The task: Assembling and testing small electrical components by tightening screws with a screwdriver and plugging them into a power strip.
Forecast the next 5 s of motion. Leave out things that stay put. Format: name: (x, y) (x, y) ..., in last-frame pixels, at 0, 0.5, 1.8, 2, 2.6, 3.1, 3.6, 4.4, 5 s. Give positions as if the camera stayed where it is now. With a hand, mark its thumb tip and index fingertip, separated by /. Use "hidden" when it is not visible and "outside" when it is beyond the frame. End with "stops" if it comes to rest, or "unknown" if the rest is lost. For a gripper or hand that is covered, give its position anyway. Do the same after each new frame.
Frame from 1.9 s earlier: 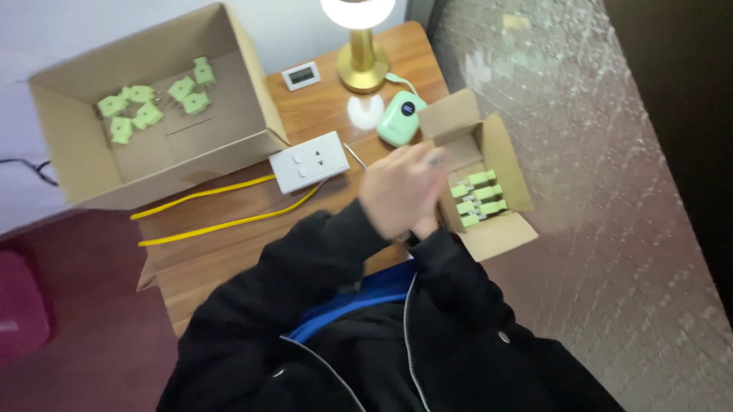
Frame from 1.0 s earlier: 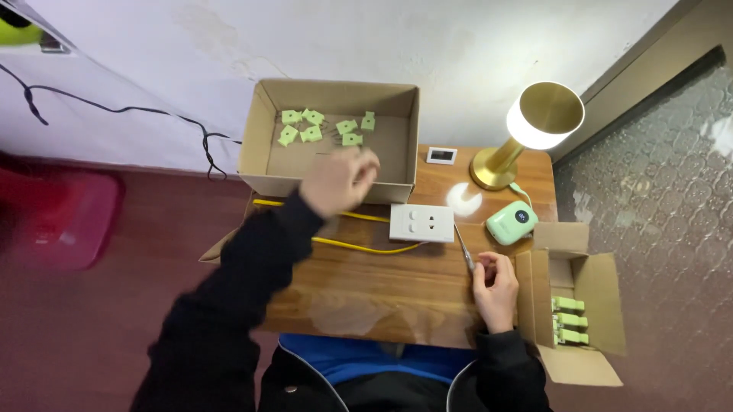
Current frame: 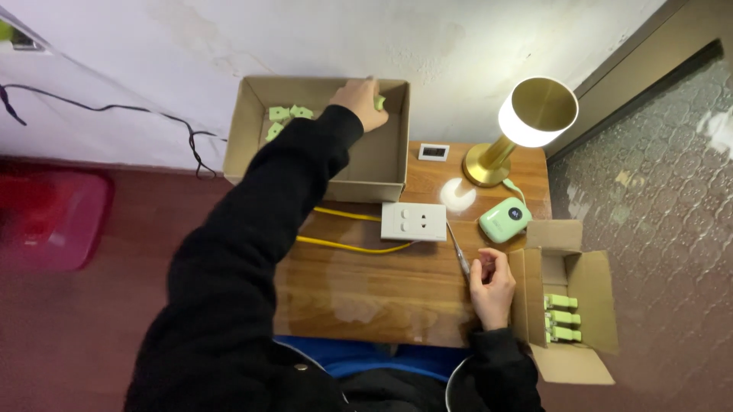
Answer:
light green plug: (379, 103) (403, 271) (399, 277) stops
clear-handled screwdriver: (459, 252) (459, 252) (440, 271) (426, 269) (420, 272) stops
left hand: (381, 113)/(373, 102) (404, 280)/(393, 268) (409, 288)/(404, 272) stops
right hand: (478, 262)/(482, 252) (474, 267)/(477, 258) (432, 267)/(441, 266) (419, 266)/(430, 264) (413, 268)/(418, 270) (412, 282)/(419, 270) (411, 282)/(412, 265) (413, 278)/(413, 273) (419, 276)/(410, 270)

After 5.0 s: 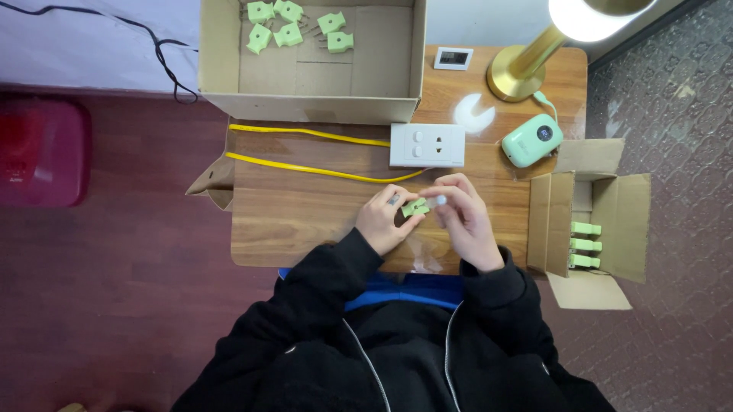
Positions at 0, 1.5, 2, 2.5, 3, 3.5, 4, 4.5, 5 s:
right hand: (435, 202)/(424, 196) (421, 211)/(439, 202) (425, 212)/(440, 198) (438, 203)/(430, 180) (442, 203)/(427, 192) (430, 210)/(436, 199) (427, 212)/(441, 191) (447, 198)/(430, 182) (432, 205)/(431, 195)

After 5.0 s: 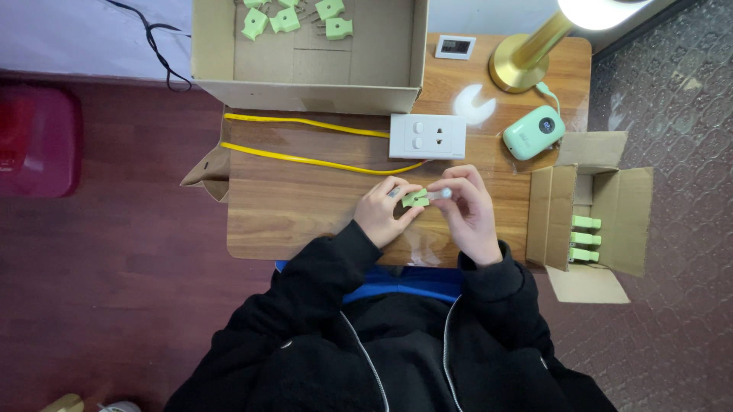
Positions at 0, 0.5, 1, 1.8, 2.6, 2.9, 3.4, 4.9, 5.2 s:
clear-handled screwdriver: (436, 195) (437, 193) (502, 181) (489, 176) stops
light green plug cover: hidden hidden hidden hidden hidden (415, 206) (437, 178) (449, 179) (453, 179)
right hand: (433, 197)/(432, 187) (436, 194)/(434, 180) (506, 195)/(518, 195) (458, 200)/(453, 191) (421, 217)/(424, 195) (421, 217)/(422, 197) (440, 191)/(447, 171) (450, 186)/(450, 180) (439, 199)/(436, 194)

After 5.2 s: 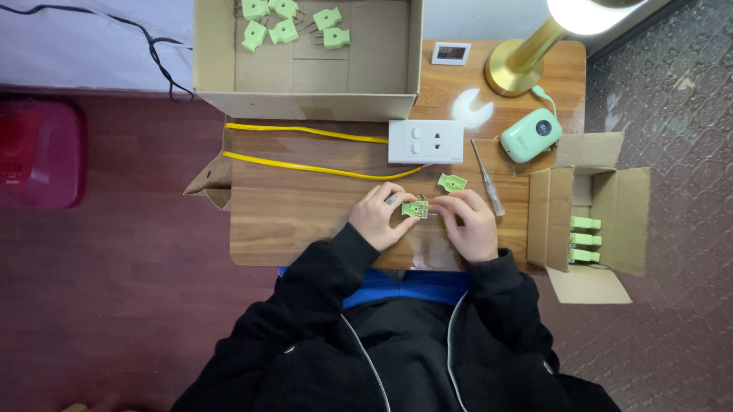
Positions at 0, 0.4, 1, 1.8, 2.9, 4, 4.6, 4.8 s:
yellow cable: (321, 169) (321, 169) (321, 169) (321, 169) (321, 169) (309, 180) (307, 187) (306, 186)
small metal plug prong: (431, 205) (432, 205) (440, 193) stops
left hand: (416, 218)/(413, 202) (416, 219)/(414, 201) (416, 219)/(413, 201) (417, 218)/(413, 201) (418, 219)/(415, 200) (395, 200)/(403, 194) (392, 209)/(395, 208) (392, 208)/(395, 208)
right hand: (439, 203)/(436, 198) (433, 205)/(431, 205) (448, 196)/(447, 196) (432, 216)/(433, 212) stops

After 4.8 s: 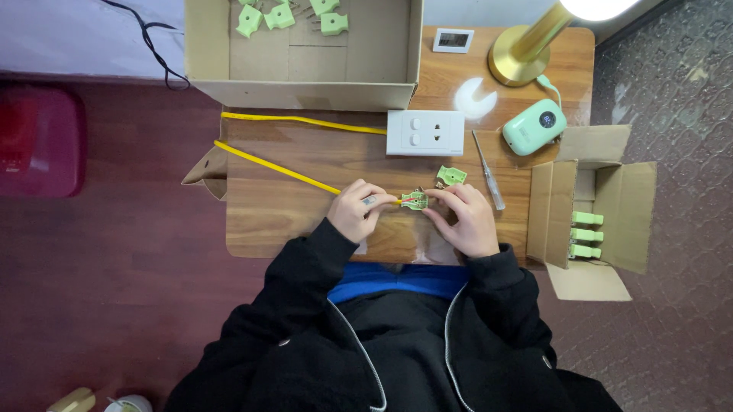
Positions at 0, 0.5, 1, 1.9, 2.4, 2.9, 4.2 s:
small metal plug prong: (439, 184) (439, 184) (439, 184) (439, 184) (439, 188) (427, 198) (430, 198)
small metal plug prong: hidden (436, 194) (433, 200) (426, 206) stops
right hand: (425, 209)/(427, 195) (437, 201)/(439, 193) (438, 199)/(438, 199) (431, 210)/(427, 205) (448, 192)/(448, 193) (443, 197)/(432, 200) (458, 187)/(458, 174)

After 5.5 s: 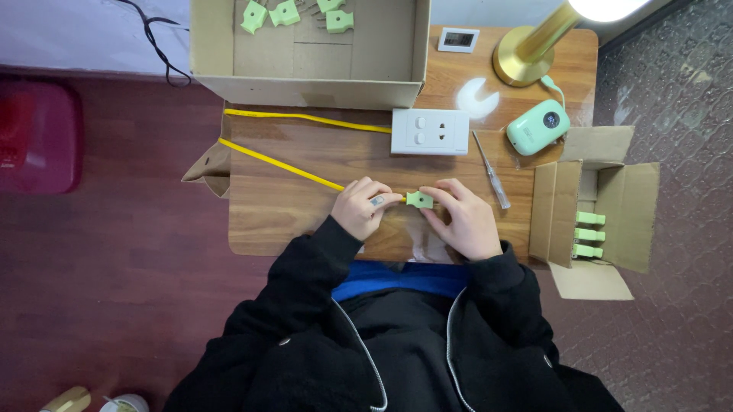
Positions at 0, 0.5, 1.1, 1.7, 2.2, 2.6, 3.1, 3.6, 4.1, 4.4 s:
left hand: (395, 198)/(398, 199) (412, 209)/(411, 190) (422, 206)/(425, 201) (419, 213)/(423, 209) (413, 194)/(410, 197) (407, 188)/(403, 183) (408, 183)/(401, 181) (420, 207)/(414, 203) stops
right hand: (426, 211)/(422, 191) (427, 212)/(428, 202) (434, 209)/(436, 206) (426, 213)/(428, 199) stops

